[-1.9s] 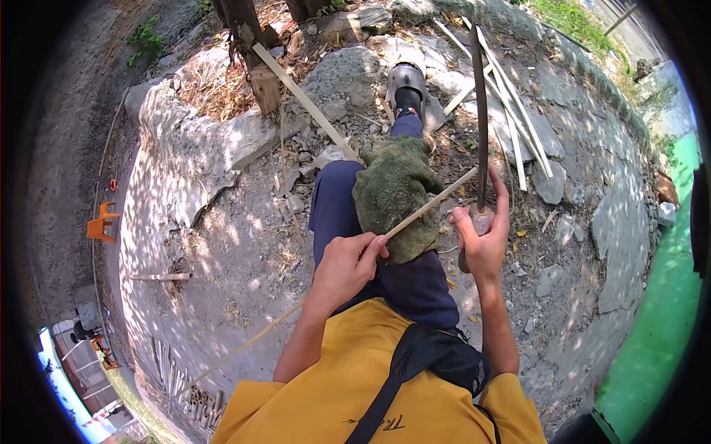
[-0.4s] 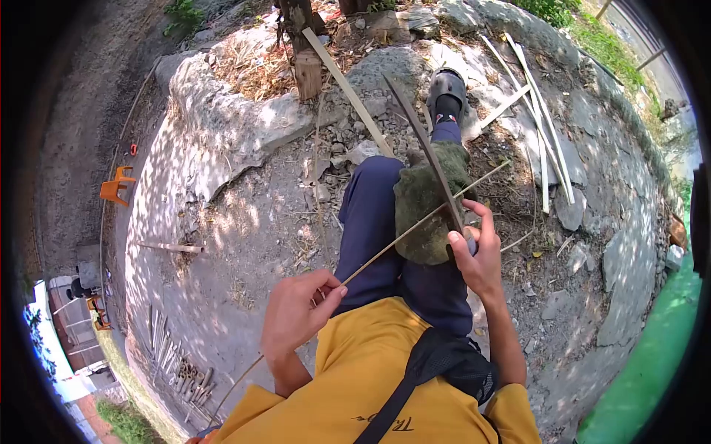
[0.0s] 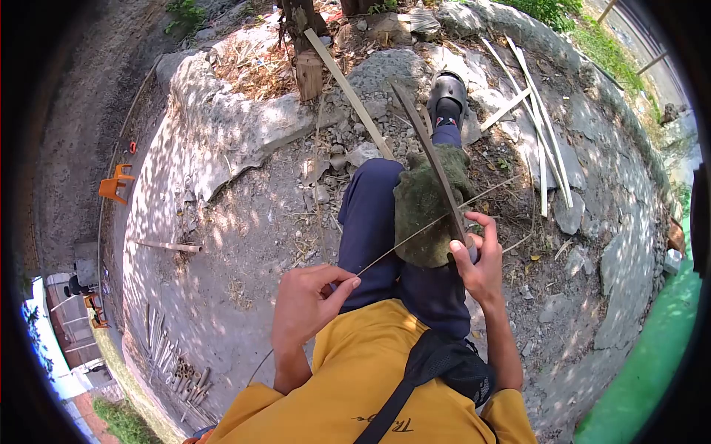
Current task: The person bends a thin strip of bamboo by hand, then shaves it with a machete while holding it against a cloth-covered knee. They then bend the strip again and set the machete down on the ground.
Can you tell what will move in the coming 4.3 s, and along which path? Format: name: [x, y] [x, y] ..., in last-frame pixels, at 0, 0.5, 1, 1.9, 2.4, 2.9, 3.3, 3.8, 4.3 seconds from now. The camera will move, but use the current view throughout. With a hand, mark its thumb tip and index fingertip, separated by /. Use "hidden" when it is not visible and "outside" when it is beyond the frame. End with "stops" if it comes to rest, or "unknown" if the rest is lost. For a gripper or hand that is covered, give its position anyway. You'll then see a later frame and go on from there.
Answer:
machete: [438, 172] [414, 171] [414, 175] [409, 181] [398, 186] [390, 194] [387, 195] [386, 198] [393, 191]
thin bamboo strip: [361, 272] [422, 216] [406, 232] [446, 202] [445, 201] [450, 200] [450, 200] [451, 200] [448, 206]
left hand: [354, 279]/[349, 275] [419, 220]/[415, 224] [373, 260]/[372, 263] [409, 237]/[410, 247] [412, 234]/[412, 244] [420, 227]/[423, 234] [419, 226]/[423, 238] [422, 228]/[425, 229] [423, 234]/[422, 243]
right hand: [454, 239]/[470, 214] [445, 242]/[469, 224] [443, 240]/[465, 222] [439, 246]/[466, 223] [439, 243]/[462, 235] [435, 244]/[461, 229] [431, 240]/[458, 229] [432, 237]/[463, 228] [433, 232]/[461, 226]

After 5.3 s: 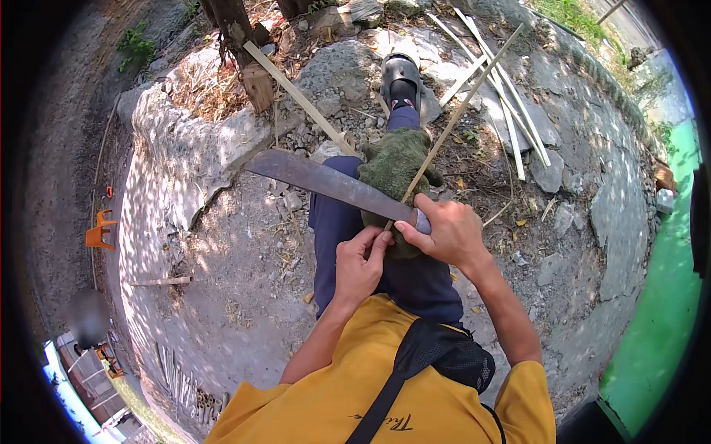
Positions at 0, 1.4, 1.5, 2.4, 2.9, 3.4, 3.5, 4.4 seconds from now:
machete: [348, 190] [345, 180] [341, 185] [342, 188] [350, 160] [339, 192] [338, 193] [345, 186]
thin bamboo strip: [408, 194] [384, 223] [399, 198] [407, 184] [377, 238] [399, 194] [408, 177] [406, 191]
left hand: [386, 229]/[388, 239] [339, 270]/[344, 279] [346, 260]/[351, 268] [383, 227]/[387, 238] [341, 293]/[345, 305] [367, 243]/[372, 255] [378, 228]/[384, 239] [382, 230]/[387, 241]

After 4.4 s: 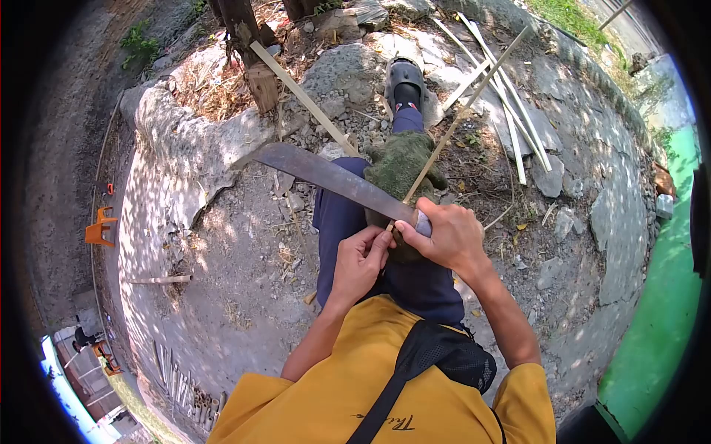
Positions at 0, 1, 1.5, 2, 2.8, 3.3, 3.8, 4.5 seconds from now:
thin bamboo strip: [411, 192] [416, 177] [415, 174] [409, 183] [403, 198] [379, 237] [417, 182] [390, 220]
left hand: [387, 230]/[391, 241] [391, 217]/[396, 223] [389, 223]/[395, 230] [383, 234]/[387, 248] [371, 255]/[374, 269] [345, 289]/[348, 301] [389, 218]/[394, 223] [363, 262]/[366, 274]

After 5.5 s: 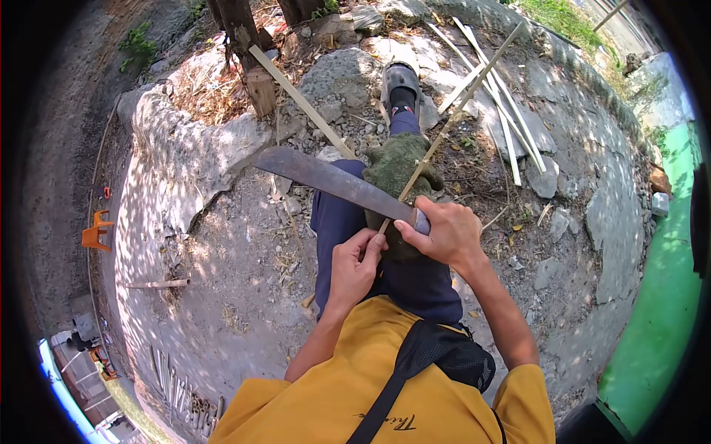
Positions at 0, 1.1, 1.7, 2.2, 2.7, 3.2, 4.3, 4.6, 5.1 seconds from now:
machete: [352, 189] [358, 184] [352, 180] [357, 171] [356, 184] [360, 182] stops
thin bamboo strip: [405, 192] [410, 192] [386, 227] [373, 244] [408, 199] [413, 193] [396, 223] [382, 241] [350, 278]
left hand: [380, 233]/[383, 247] [385, 230]/[387, 243] [362, 271]/[363, 281] [340, 283]/[341, 283] [379, 239]/[387, 251] [394, 224]/[398, 235] [385, 241]/[387, 256] [362, 270]/[363, 284] [321, 312]/[323, 322]

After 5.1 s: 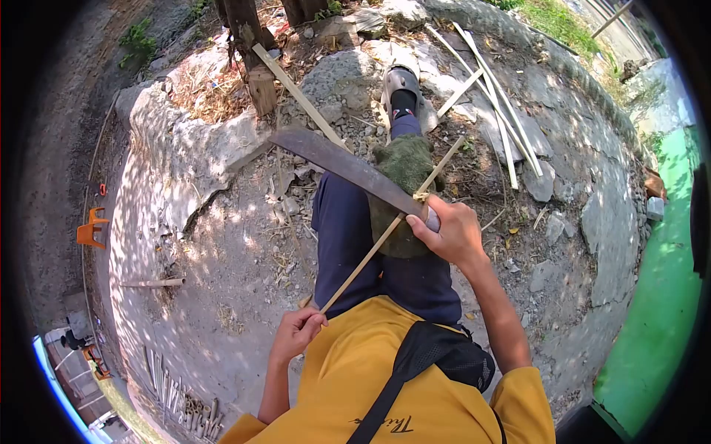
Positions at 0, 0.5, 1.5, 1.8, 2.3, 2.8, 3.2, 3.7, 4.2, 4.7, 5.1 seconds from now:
machete: [366, 176] [370, 174] [531, 172] [559, 184] [558, 185] [395, 191] [390, 192] [386, 195] [383, 206] [434, 160] [508, 134]
thin bamboo strip: [351, 277] [325, 295] [360, 236] [374, 251] [416, 246] [400, 230] [398, 226] [392, 232] [386, 238] [373, 245] [379, 266]
left hand: [322, 312]/[324, 322] [286, 333]/[289, 343] [348, 259]/[348, 269] [367, 265]/[363, 268] [413, 249]/[413, 255] [397, 235]/[391, 237] [391, 230]/[388, 238] [378, 255]/[370, 243] [365, 258]/[361, 253] [349, 268]/[355, 262] [336, 293]/[342, 288]
right hand: [409, 218]/[429, 211] [413, 217]/[434, 210] [513, 233]/[509, 239] [531, 240]/[524, 242] [528, 254]/[518, 253] [436, 255]/[455, 235] [432, 252]/[450, 229] [429, 250]/[446, 227] [429, 258]/[446, 234] [454, 236]/[474, 203] [482, 207]/[508, 174]

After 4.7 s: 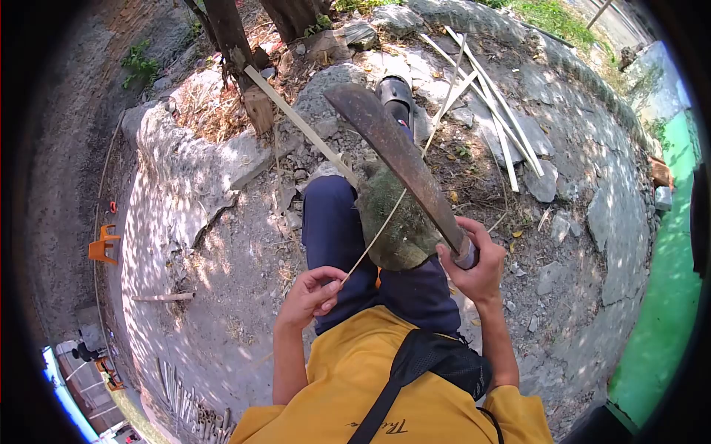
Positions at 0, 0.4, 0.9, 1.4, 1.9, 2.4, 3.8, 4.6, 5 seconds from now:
machete: [413, 172] [487, 139] [523, 152] [493, 148] [500, 148] [464, 169] [373, 221] [375, 207] [364, 212]
thin bamboo strip: [361, 259] [369, 278] [380, 298] [385, 311] [390, 291] [374, 245] [395, 217] [383, 237] [411, 204]
left hand: [338, 281]/[344, 275] [328, 305]/[334, 300] [330, 316]/[336, 314] [339, 320]/[346, 319] [340, 321]/[346, 320] [345, 274]/[346, 268] [379, 247]/[378, 250] [355, 268]/[357, 269] [386, 236]/[385, 240]
right hand: [438, 247]/[456, 213] [464, 216]/[491, 180] [467, 223]/[500, 183] [467, 231]/[484, 188] [459, 234]/[482, 186] [461, 245]/[475, 217] [416, 275]/[429, 240] [419, 270]/[435, 236] [408, 254]/[429, 221]

